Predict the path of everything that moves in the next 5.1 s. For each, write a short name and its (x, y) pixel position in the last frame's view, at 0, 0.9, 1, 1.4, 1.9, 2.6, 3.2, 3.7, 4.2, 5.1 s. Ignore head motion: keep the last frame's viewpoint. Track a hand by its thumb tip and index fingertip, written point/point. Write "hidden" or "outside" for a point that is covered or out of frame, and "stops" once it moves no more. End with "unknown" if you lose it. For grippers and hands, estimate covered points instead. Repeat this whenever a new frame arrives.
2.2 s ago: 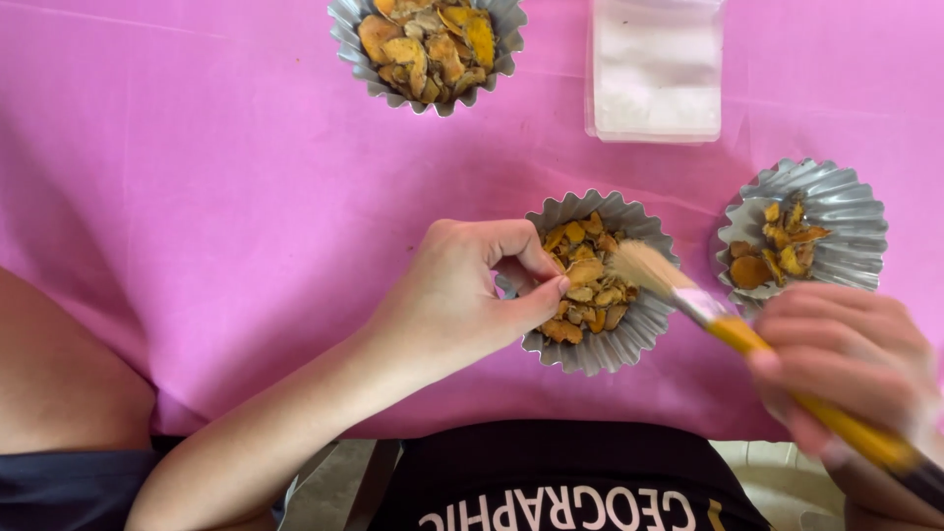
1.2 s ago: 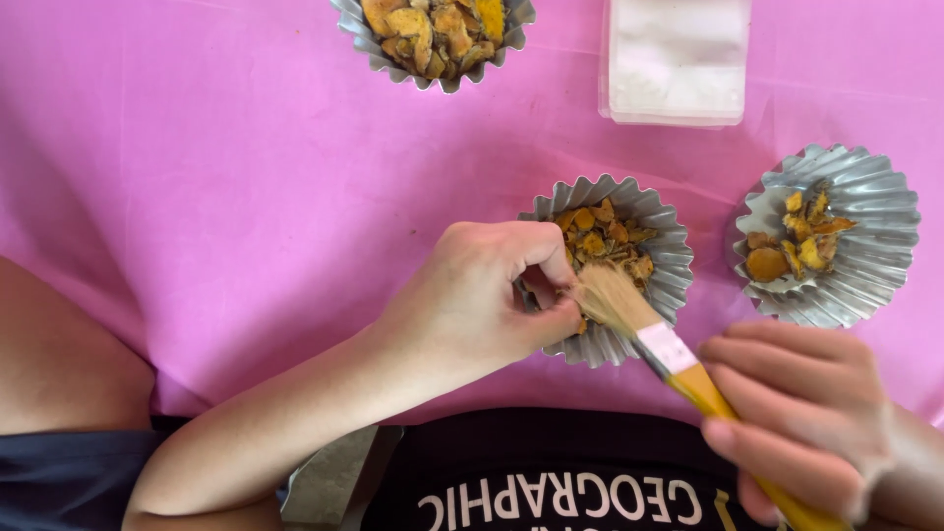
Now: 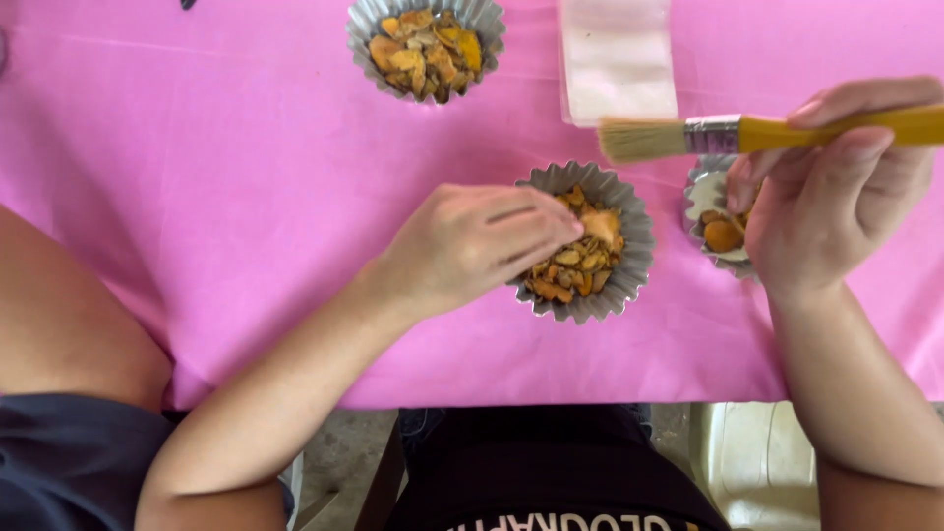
yellow-handled paintbrush: (819, 130) (770, 215) (784, 206) (718, 281) (761, 318) (694, 284) (833, 186) (800, 196) (718, 207) outside
large dried turmeric slice: (599, 224) (557, 245) (560, 251) (576, 239) (580, 265) (574, 257) (587, 259) (614, 313) (609, 323) (757, 228)
left hand: (565, 236)/(571, 236) (548, 236)/(548, 234) (552, 242)/(551, 238) (568, 242)/(580, 210) (569, 258)/(565, 217) (564, 252)/(560, 222) (561, 261)/(573, 275) (599, 331)/(582, 360) (587, 333)/(571, 377) (696, 227)/(735, 238)
right hand: (877, 135)/(843, 119) (829, 238)/(744, 210) (844, 231)/(761, 198) (751, 321)/(693, 259) (774, 344)/(712, 281) (685, 268)/(674, 285) (911, 190)/(804, 172) (846, 193)/(749, 183) (770, 209)/(701, 193) outside

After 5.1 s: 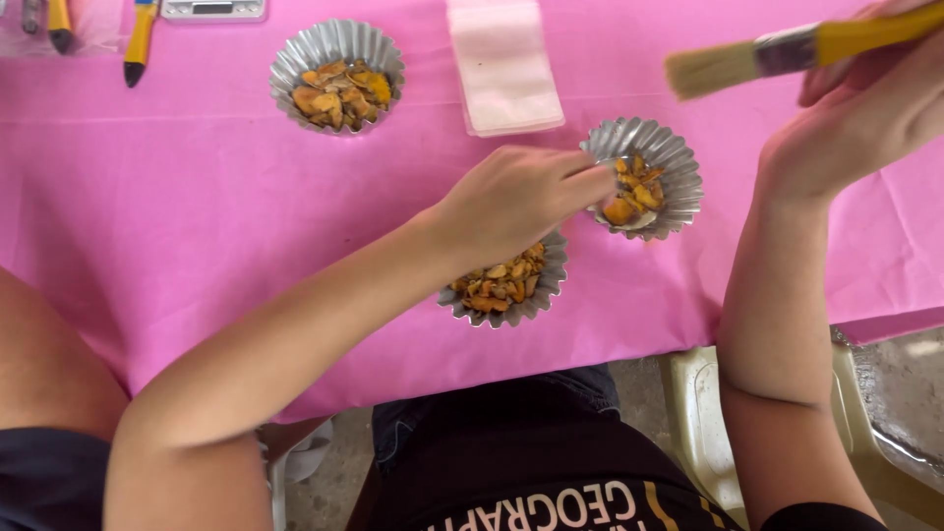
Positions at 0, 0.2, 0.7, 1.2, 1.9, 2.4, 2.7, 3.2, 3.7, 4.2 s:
yellow-handled paintbrush: (878, 32) (917, 24) (700, 124) (660, 147) (655, 178) (629, 238) (630, 245) (595, 178) (693, 129) (635, 173)
small orange turmeric slice: hidden hidden hidden hidden (484, 247) (482, 220) (481, 217) (481, 212) (497, 196) (491, 198)
left hand: (578, 190)/(602, 189) (624, 182)/(639, 190) (428, 236)/(441, 252) (447, 255)/(451, 269) (477, 250)/(488, 247) (478, 220)/(484, 211) (475, 221)/(481, 213) (477, 218)/(482, 212) (470, 197)/(482, 206) (472, 194)/(480, 208)
right hand: outside/(860, 64) (941, 64)/(896, 94) (779, 119)/(706, 110) (717, 151)/(663, 138) (715, 192)/(660, 165) (629, 241)/(606, 220) (624, 246)/(600, 226) (611, 194)/(578, 172) (760, 135)/(703, 117) (663, 185)/(628, 159)

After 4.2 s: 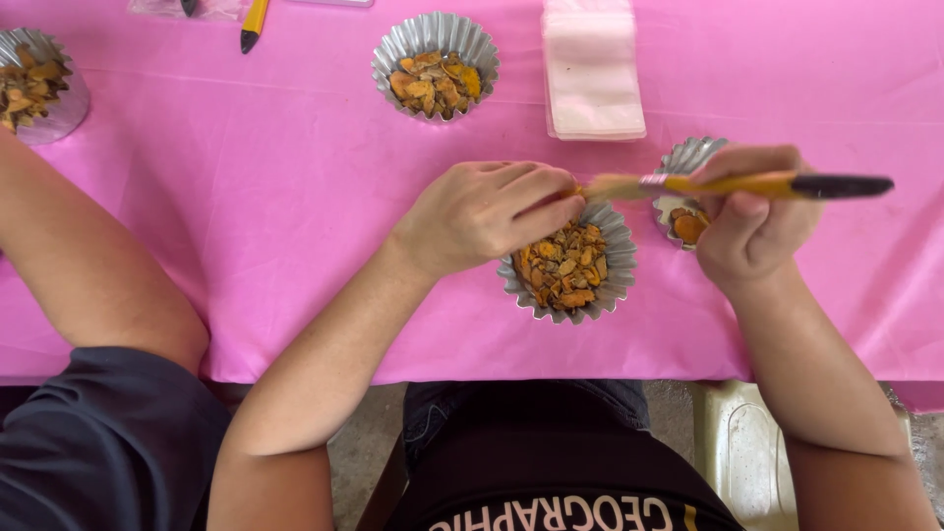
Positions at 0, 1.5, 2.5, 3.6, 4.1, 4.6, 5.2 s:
yellow-handled paintbrush: (730, 186) (772, 206) (710, 273) (753, 127) outside (908, 147) (682, 255)
small orange turmeric slice: (581, 192) (586, 195) (577, 190) (589, 165) (714, 167) (640, 141) (557, 188)
left hand: (561, 186)/(569, 200) (565, 196)/(578, 203) (571, 191)/(577, 181) (584, 165)/(591, 159) (707, 170)/(736, 179) (631, 137)/(656, 130) (542, 190)/(548, 180)
right hand: (762, 200)/(721, 172) (805, 213)/(746, 181) (715, 268)/(690, 255) (770, 135)/(736, 124) outside (943, 189)/(903, 124) (662, 304)/(664, 251)

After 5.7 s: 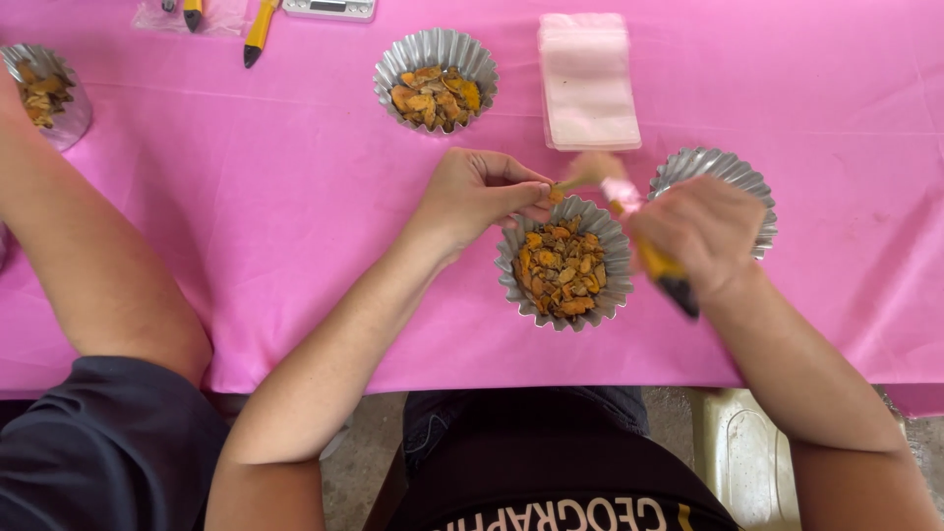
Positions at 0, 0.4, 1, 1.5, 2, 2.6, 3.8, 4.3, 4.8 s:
yellow-handled paintbrush: (642, 236) (654, 258) (663, 255) (783, 221) (766, 231) (740, 240) (780, 179) (769, 245) (674, 268)
small orange turmeric slice: (556, 193) (555, 195) (551, 192) (580, 202) (586, 214) (590, 215) (572, 208) (578, 196) (569, 200)
left hand: (538, 193)/(546, 185) (544, 189)/(548, 190) (542, 183)/(545, 185) (554, 200)/(562, 200) (568, 218)/(586, 218) (566, 219)/(586, 222) (560, 199)/(575, 200) (573, 197)/(583, 182) (570, 202)/(578, 187)
right hand: (629, 275)/(631, 233) (641, 259)/(635, 240) (657, 261)/(643, 238) (802, 237)/(764, 209) (794, 239)/(751, 207) (752, 254)/(717, 216) (814, 192)/(755, 160) (792, 277)/(737, 235) (691, 261)/(658, 248)

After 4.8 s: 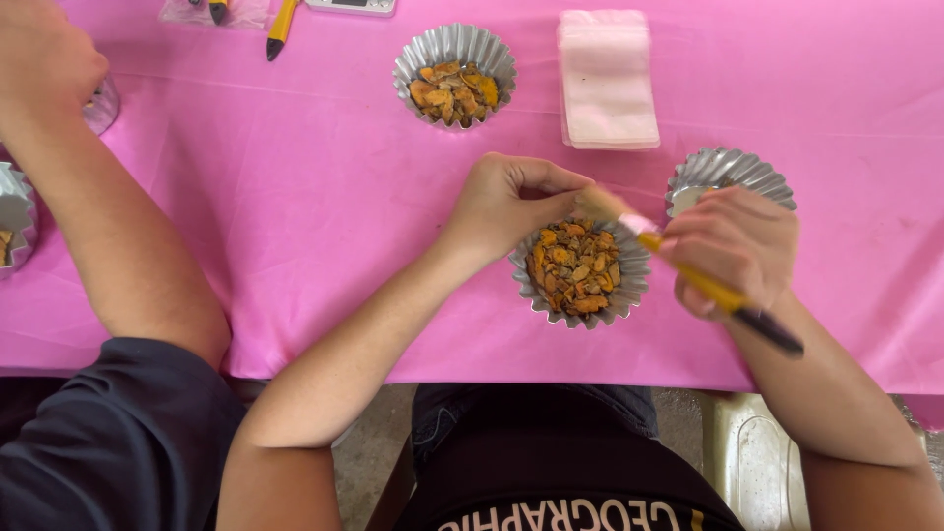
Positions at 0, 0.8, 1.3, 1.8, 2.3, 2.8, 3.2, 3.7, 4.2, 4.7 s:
yellow-handled paintbrush: (689, 268) (715, 269) (694, 240) (915, 125) outside (858, 159) (813, 169) (790, 185) (730, 305) (706, 243)
small orange turmeric slice: (584, 198) (592, 195) (593, 195) (621, 194) hidden hidden hidden hidden hidden hidden
left hand: (585, 199)/(593, 184) (583, 195)/(590, 180) (581, 199)/(588, 186) (618, 201)/(625, 185) (741, 179)/(763, 169) (593, 255)/(612, 238) (564, 261)/(562, 259) (570, 234)/(585, 235) (593, 193)/(598, 190) (582, 188)/(589, 183)
right hand: (707, 261)/(673, 248) (705, 229)/(677, 245) (696, 268)/(677, 249) outside/(883, 107) outside (936, 177)/(848, 143) (882, 186)/(804, 157) (842, 211)/(790, 170) (713, 295)/(697, 287) (698, 244)/(671, 248)

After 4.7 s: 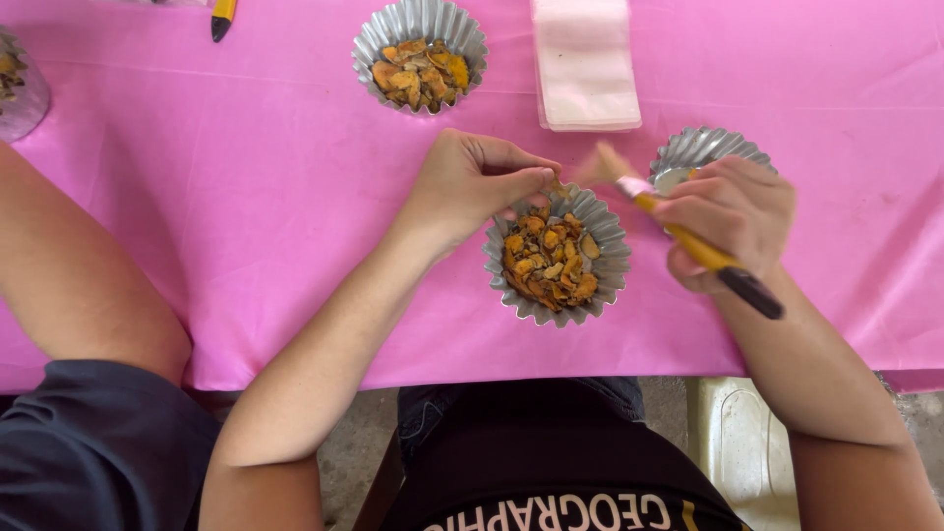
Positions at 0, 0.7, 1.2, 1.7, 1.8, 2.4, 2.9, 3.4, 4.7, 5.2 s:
yellow-handled paintbrush: (681, 232) (678, 257) (661, 220) (780, 187) (782, 195) (678, 265) (716, 265) (699, 221) (709, 282) (705, 236)
thin brownish turmeric slice: (559, 189) (556, 187) (560, 187) (571, 216) (572, 219) (557, 205) (566, 197) (572, 206) (562, 205) (562, 202)
left hand: (551, 176)/(559, 170) (548, 171)/(555, 172) (554, 182)/(560, 185) (560, 217)/(573, 205) (554, 223)/(566, 202) (554, 205)/(568, 186) (557, 199)/(563, 181) (558, 211)/(568, 194) (554, 209)/(563, 191) (553, 198)/(561, 183)
right hand: (673, 234)/(646, 236) (661, 272)/(648, 230) (673, 249)/(651, 227) (827, 216)/(761, 171) (831, 227)/(776, 182) (713, 292)/(663, 239) (726, 280)/(688, 236) (711, 247)/(668, 212) (708, 278)/(675, 255) (717, 268)/(676, 222)

